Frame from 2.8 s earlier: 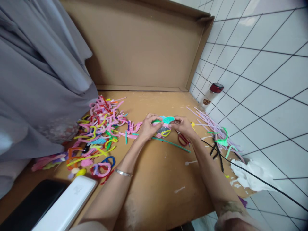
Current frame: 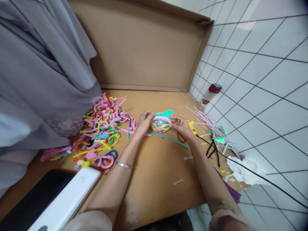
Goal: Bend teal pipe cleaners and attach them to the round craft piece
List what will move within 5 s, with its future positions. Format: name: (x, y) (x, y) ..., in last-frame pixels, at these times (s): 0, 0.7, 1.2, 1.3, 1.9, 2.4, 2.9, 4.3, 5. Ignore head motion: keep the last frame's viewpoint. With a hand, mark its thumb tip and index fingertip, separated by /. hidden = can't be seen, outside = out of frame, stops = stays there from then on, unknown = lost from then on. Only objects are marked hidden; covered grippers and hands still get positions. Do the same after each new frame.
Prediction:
left hand: (153, 113)/(154, 114) (156, 119)/(154, 114) (151, 121)/(152, 118) (151, 121)/(152, 118) (151, 121)/(152, 118) (151, 121)/(152, 118) (152, 121)/(153, 117) (159, 122)/(154, 115) (161, 122)/(156, 115)
right hand: (167, 126)/(170, 120) (169, 126)/(170, 122) (169, 128)/(167, 125) (168, 128)/(166, 125) (159, 130)/(161, 121) (159, 129)/(164, 120) (160, 128)/(164, 120) (171, 127)/(171, 117) (171, 126)/(168, 125)

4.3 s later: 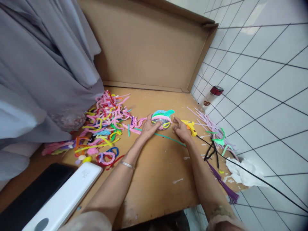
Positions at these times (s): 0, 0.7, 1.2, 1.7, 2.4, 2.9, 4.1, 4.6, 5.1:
right hand: (172, 127)/(172, 117) (172, 126)/(169, 124) (172, 126)/(170, 124) (172, 126)/(171, 119) (172, 119)/(174, 112) (169, 118)/(170, 118) (171, 118)/(173, 112) (173, 120)/(176, 115) (173, 121)/(176, 116)

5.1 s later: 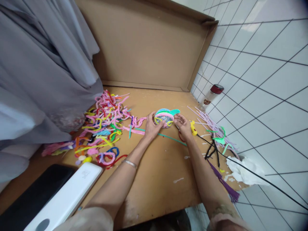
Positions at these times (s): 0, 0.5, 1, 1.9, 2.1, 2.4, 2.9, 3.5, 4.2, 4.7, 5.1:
long teal pipe cleaner: (165, 135) (165, 135) (165, 136) (165, 127) (163, 127) (157, 131) (153, 138) (158, 138) (161, 139) stops
left hand: (164, 121)/(155, 113) (161, 119)/(154, 113) (152, 116)/(151, 114) (166, 126)/(165, 126) (163, 125)/(163, 125) (159, 129)/(160, 127) (156, 131)/(157, 130) (158, 133)/(158, 133) (160, 136)/(160, 139) (160, 135)/(160, 139) (161, 135)/(162, 137)
right hand: (173, 120)/(176, 115) (180, 118)/(179, 118) (172, 138)/(173, 137) (173, 125)/(172, 126) (171, 126)/(168, 127) (175, 131)/(173, 131) (163, 138)/(164, 134) (166, 135)/(169, 135) (168, 134)/(170, 135) (166, 135)/(168, 137) (166, 136)/(169, 136)

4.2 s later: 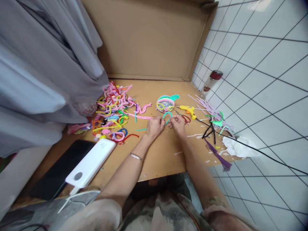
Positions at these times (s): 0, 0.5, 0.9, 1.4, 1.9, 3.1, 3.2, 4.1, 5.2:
left hand: (162, 120)/(162, 122) (162, 119)/(162, 122) (163, 118)/(164, 120) (163, 119)/(164, 121) (163, 119)/(164, 122) (162, 116)/(164, 118) (162, 116)/(164, 119) (164, 117)/(165, 117) (162, 116)/(163, 119)

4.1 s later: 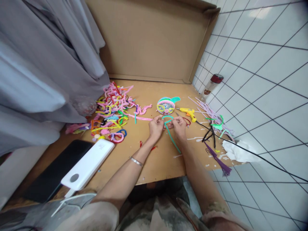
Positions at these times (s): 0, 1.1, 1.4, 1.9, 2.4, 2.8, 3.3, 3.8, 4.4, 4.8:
right hand: (171, 120)/(174, 120) (171, 119)/(173, 119) (171, 118)/(173, 119) (170, 120)/(172, 119) (170, 120)/(173, 120) (169, 119)/(172, 120) (163, 121)/(164, 122) (163, 121)/(165, 124) (166, 121)/(169, 125) (165, 122)/(168, 125)

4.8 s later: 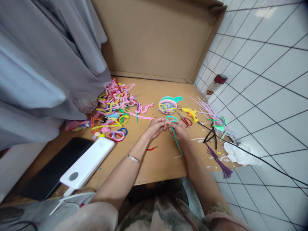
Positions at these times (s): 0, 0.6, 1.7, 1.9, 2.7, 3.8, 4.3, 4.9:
right hand: (167, 122)/(170, 125) (168, 122)/(171, 125) (167, 123)/(170, 125) (167, 123)/(170, 125) (170, 119)/(170, 122) (171, 118)/(171, 121) (173, 118)/(170, 118) (174, 119)/(171, 120)

